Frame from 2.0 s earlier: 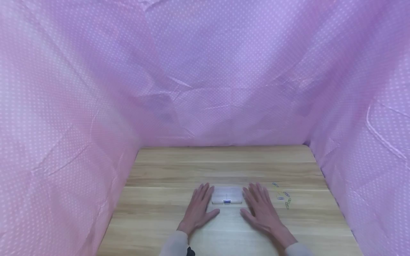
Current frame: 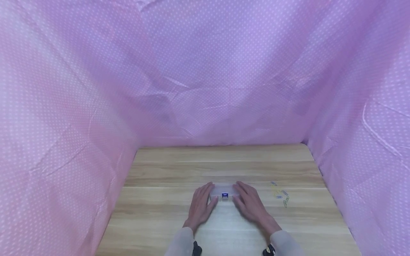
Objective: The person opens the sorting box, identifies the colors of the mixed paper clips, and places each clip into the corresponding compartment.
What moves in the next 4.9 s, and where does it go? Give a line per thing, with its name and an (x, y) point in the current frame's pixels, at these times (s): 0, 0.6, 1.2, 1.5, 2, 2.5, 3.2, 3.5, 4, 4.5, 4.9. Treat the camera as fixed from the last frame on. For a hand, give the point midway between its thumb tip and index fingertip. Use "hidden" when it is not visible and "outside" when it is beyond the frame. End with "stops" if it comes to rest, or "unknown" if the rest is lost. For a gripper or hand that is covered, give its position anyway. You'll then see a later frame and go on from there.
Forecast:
right hand: (233, 193) (232, 191) (225, 195) (224, 195) (224, 195) (224, 196) (225, 195) (224, 195) (225, 197) (225, 203) (226, 206)

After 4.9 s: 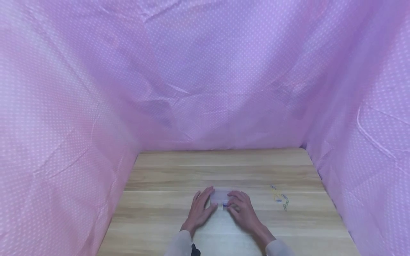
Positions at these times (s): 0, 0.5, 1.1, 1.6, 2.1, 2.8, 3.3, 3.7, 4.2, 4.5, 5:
right hand: (226, 210) (226, 213) (230, 205) (234, 202) (235, 202) (235, 198) (236, 194) (237, 192) stops

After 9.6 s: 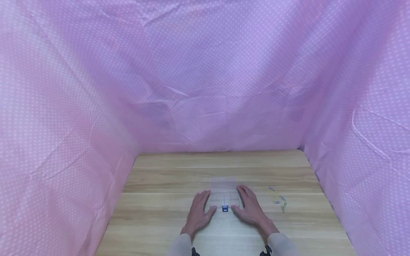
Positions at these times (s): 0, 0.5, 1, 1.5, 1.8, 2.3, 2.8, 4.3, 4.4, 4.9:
right hand: (234, 198) (234, 198) (246, 196) (267, 191) (273, 192) (278, 195) (278, 196) (279, 196) (279, 196) (273, 193)

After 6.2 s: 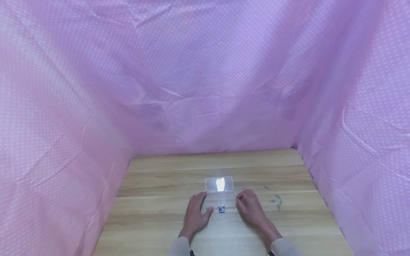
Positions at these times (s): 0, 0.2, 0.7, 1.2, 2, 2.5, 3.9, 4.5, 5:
right hand: (236, 202) (233, 203) (230, 205) (228, 204) (228, 203) (228, 202) (253, 196) (262, 196) (270, 196)

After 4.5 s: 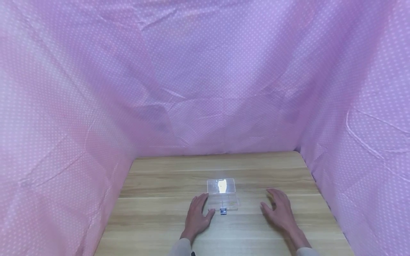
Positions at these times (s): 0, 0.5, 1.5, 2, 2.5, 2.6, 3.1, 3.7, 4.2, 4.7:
yellow paper clip: (272, 198) (272, 198) (272, 198) (272, 198) (273, 198) (273, 198) (273, 197) (262, 194) (247, 198) (236, 201)
right hand: (265, 198) (272, 198) (273, 201) (274, 202) (274, 203) (275, 203) (275, 200) (262, 197) (246, 202) (235, 205)

